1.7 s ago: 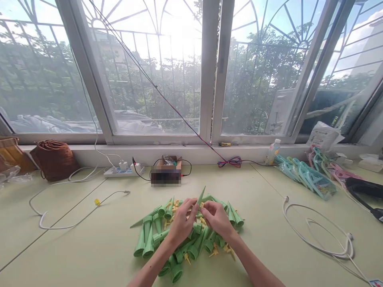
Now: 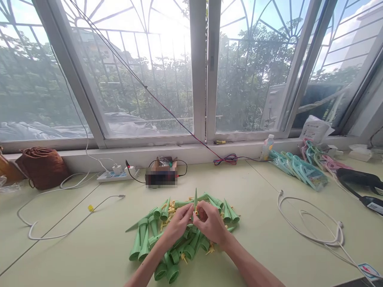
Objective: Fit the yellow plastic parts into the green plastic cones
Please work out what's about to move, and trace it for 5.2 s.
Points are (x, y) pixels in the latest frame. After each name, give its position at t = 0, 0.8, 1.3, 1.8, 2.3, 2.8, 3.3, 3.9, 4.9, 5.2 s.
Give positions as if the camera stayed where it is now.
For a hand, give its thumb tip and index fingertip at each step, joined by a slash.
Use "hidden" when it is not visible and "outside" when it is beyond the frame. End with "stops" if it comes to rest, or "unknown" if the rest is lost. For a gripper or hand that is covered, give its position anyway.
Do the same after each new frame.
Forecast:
green plastic cone: (196, 201) (196, 201) (188, 200) (186, 200) (197, 203) (200, 204) (188, 197) (181, 196) (187, 200) (188, 200)
yellow plastic valve part: (195, 213) (195, 213) (192, 206) (188, 207) hidden hidden hidden hidden hidden hidden
left hand: (196, 207)/(198, 216) (196, 207)/(198, 216) (188, 201)/(197, 201) (186, 201)/(195, 199) (195, 208)/(198, 202) (195, 208)/(199, 207) (189, 202)/(189, 196) (183, 199)/(182, 195) (189, 204)/(188, 200) (188, 203)/(188, 200)
right hand: (196, 215)/(197, 216) (195, 215)/(197, 218) (193, 214)/(193, 206) (196, 211)/(195, 208) (202, 204)/(202, 193) (201, 203)/(204, 190) (205, 199)/(205, 196) (196, 211)/(194, 210) (193, 214)/(193, 211) (194, 214)/(193, 211)

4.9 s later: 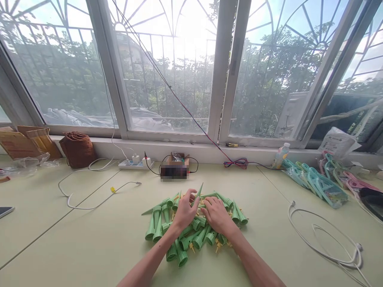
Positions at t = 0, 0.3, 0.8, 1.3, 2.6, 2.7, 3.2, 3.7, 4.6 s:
right hand: (203, 208)/(202, 206) (203, 208)/(202, 205) (207, 202)/(203, 199) (209, 202)/(206, 201) (208, 201)/(205, 202) (207, 201)/(204, 202) stops

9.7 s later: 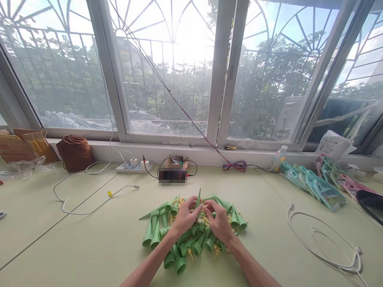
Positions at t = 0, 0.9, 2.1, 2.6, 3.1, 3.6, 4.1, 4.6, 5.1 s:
green plastic cone: (198, 199) (197, 199) (196, 198) (198, 199) (199, 199) (200, 197) (193, 195) stops
left hand: (204, 205)/(204, 204) (203, 204)/(203, 203) (203, 203)/(202, 201) (204, 205)/(205, 201) (204, 204)/(206, 197) (203, 204)/(204, 195) (198, 200)/(198, 196) (193, 197)/(195, 196) (195, 197)/(197, 195)
right hand: (205, 208)/(202, 207) (205, 207)/(203, 206) (204, 207)/(202, 210) (205, 207)/(203, 213) (205, 206)/(205, 214) (208, 204)/(206, 210) (213, 199)/(213, 207) (213, 200)/(220, 214) (215, 200)/(220, 214)

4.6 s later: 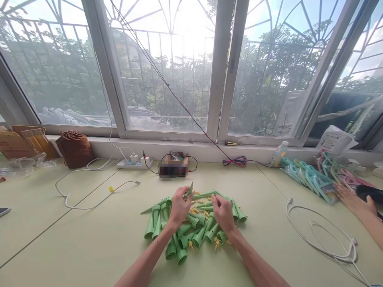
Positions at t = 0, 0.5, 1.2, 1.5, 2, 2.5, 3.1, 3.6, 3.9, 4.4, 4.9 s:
green plastic cone: (190, 191) (192, 191) (198, 195) (198, 195) (201, 197) (214, 186) (224, 189) (223, 186) stops
left hand: (193, 192)/(194, 191) (195, 192)/(197, 190) (201, 199)/(204, 198) (201, 200)/(202, 202) (201, 201)/(206, 200) (200, 198)/(202, 197) stops
right hand: (213, 195)/(220, 208) (215, 195)/(219, 208) (212, 198)/(210, 196) (206, 202)/(201, 194) (205, 203)/(199, 195) (220, 193)/(216, 184) (222, 189)/(221, 183) (223, 191)/(224, 184) (227, 195)/(225, 190) (227, 197)/(224, 193) (228, 197)/(224, 195)

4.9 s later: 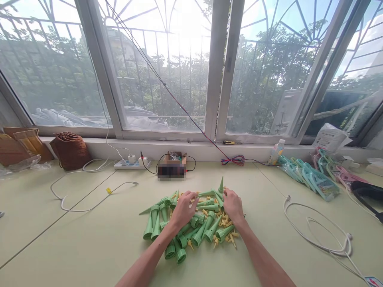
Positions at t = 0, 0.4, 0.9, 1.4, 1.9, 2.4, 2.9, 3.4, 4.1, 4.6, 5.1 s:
green plastic cone: (219, 195) (219, 195) (219, 195) (218, 190) (207, 193) (196, 195) (186, 189) stops
left hand: (198, 198)/(201, 199) (198, 198)/(201, 199) (199, 199)/(201, 199) (198, 199)/(201, 199) (200, 199)/(201, 186) (201, 198)/(203, 191) (189, 189)/(191, 183) (188, 190)/(191, 183) (190, 190)/(193, 185) stops
right hand: (226, 195)/(222, 194) (225, 195)/(222, 195) (225, 196)/(222, 193) (225, 191)/(221, 193) (214, 192)/(210, 193) (203, 203)/(200, 198) (210, 195)/(207, 193) (216, 193)/(214, 192) (209, 202)/(206, 199) (208, 203)/(203, 203) (208, 204)/(203, 207)

